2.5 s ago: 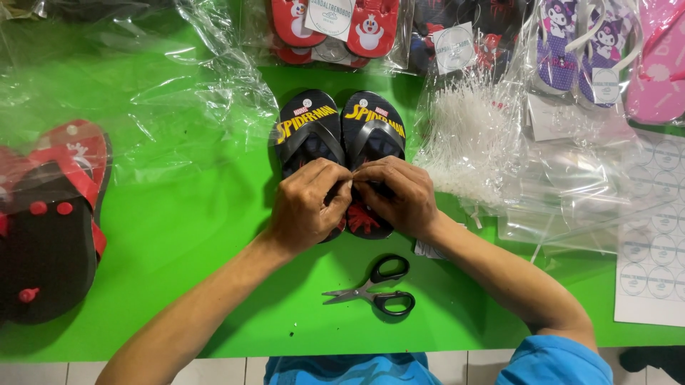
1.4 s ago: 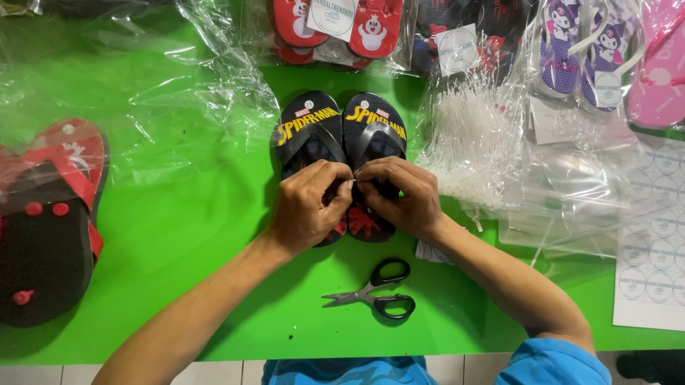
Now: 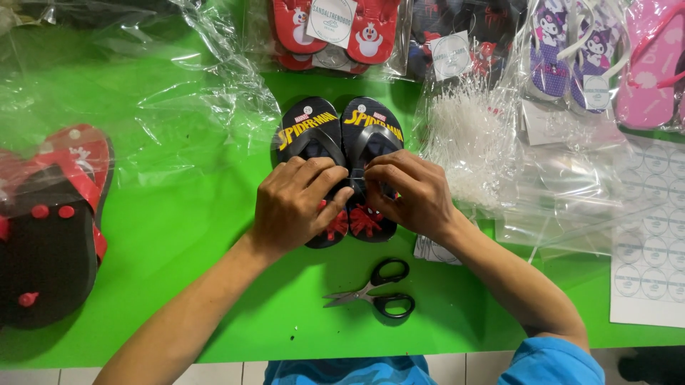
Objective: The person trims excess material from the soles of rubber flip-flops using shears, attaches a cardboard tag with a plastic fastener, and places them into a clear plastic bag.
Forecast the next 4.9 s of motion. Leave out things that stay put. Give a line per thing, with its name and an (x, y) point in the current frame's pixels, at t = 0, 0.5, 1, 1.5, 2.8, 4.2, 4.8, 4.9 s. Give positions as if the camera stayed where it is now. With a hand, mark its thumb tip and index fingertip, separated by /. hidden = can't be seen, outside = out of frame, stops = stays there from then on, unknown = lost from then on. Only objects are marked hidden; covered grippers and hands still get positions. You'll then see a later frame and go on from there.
black Spider-Man flip-flop pair: (341, 171) (343, 171) (361, 170) (361, 170) (347, 196) stops
clear plastic bag with white header: (563, 176) (563, 176) (563, 176) (570, 180) (518, 145) outside (466, 7) (463, 6)
left hand: (349, 185)/(346, 174) (347, 182)/(345, 167) (347, 169)/(341, 158) (346, 169)/(340, 158) (434, 164)/(394, 64) (351, 66)/(355, 5) (418, 104)/(424, 27) (416, 103)/(422, 28)
right hand: (364, 178)/(367, 180) (438, 151)/(433, 142) (556, 185)/(571, 117) (620, 128)/(660, 121) (590, 24)/(575, 19) (404, 74)/(420, 30) (409, 80)/(419, 35) (410, 80)/(416, 34)

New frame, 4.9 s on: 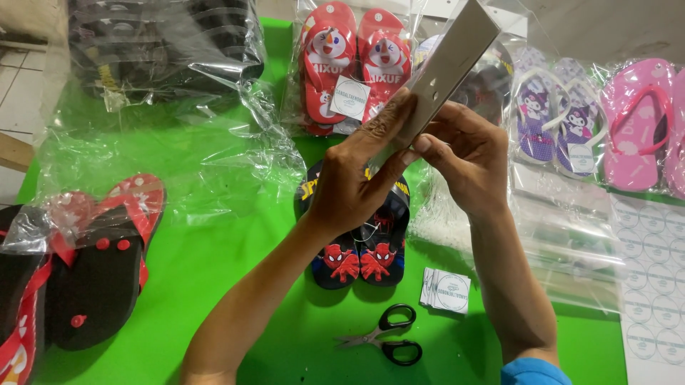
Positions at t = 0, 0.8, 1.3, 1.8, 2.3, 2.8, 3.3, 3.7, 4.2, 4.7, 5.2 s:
clear plastic bag with white header: (445, 91) (443, 95) (442, 94) (382, 100) (401, 102) (371, 113) (401, 109) (433, 112) (428, 118) (449, 155) (450, 164)
left hand: (413, 154)/(415, 105) (405, 148)/(406, 104) (410, 152)/(403, 102) (394, 148)/(363, 104) (361, 127)/(344, 86) (365, 132)/(352, 98) (388, 138)/(400, 103) (428, 175)/(433, 128) (398, 150)/(416, 123) (482, 288)/(477, 297) (420, 215)/(504, 215)
right hand: (409, 139)/(413, 108) (419, 138)/(413, 112) (415, 139)/(407, 112) (414, 138)/(398, 115) (483, 109)/(479, 78) (384, 156)/(382, 154) (377, 161)/(408, 90) (436, 129)/(432, 87) (411, 161)/(397, 128) (355, 137)/(405, 49) (362, 140)/(377, 60)

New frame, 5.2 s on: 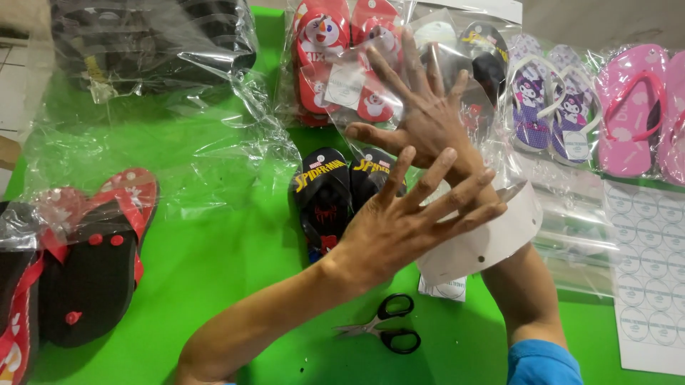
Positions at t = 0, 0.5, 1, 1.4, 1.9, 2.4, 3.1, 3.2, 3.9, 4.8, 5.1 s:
black Spider-Man flip-flop pair: (342, 205) (342, 205) (342, 205) (342, 205) (342, 205) (346, 218) (361, 236) (393, 237) (460, 207) (399, 218) (399, 214)
clear plastic bag with white header: (444, 155) (411, 118) (372, 75) (428, 99) (409, 96) (357, 90) (348, 81) (347, 77) (354, 120) (323, 158) (322, 149)
thin white plastic loop fastener: (363, 222) (363, 222) (363, 222) (361, 222) (360, 222) (359, 222) (393, 209) (401, 206) (441, 191) hidden hidden
large crumpled clear plastic wrap: (161, 141) (161, 141) (161, 141) (129, 142) (100, 136) (132, 151) stops
left hand: (415, 208)/(499, 206) (440, 190)/(457, 171) (354, 116)/(371, 80) (402, 157)/(439, 134) (396, 133)/(414, 119) (331, 106)/(345, 71) (321, 99)/(338, 64) (323, 103)/(339, 64) (388, 143)/(404, 120) (383, 197)/(400, 146) (377, 185)/(384, 146)
right hand: (354, 132)/(369, 49) (315, 116)/(334, 41) (350, 199)/(356, 188) (242, 150)/(247, 112) (250, 178)/(239, 147) (364, 203)/(332, 201) (402, 231)/(401, 210) (431, 230)/(437, 212) (459, 184)/(461, 169) (397, 202)/(399, 192) (398, 198)/(397, 187)

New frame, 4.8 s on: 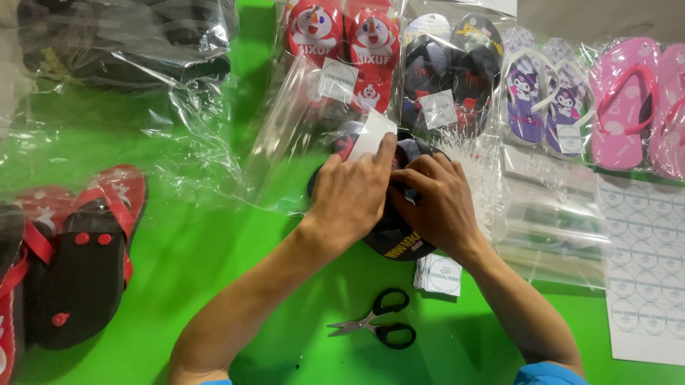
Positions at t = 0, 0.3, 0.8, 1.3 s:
black Spider-Man flip-flop pair: (391, 195) (390, 188) (385, 181) (358, 177)
clear plastic bag with white header: (316, 144) (315, 136) (309, 136) (305, 154)
left hand: (377, 184)/(393, 132) (370, 172)/(377, 132) (367, 155)/(340, 117) (370, 154)/(377, 121)
right hand: (390, 189)/(392, 178) (391, 184)/(390, 173) (386, 182)/(383, 171) (368, 183)/(372, 188)

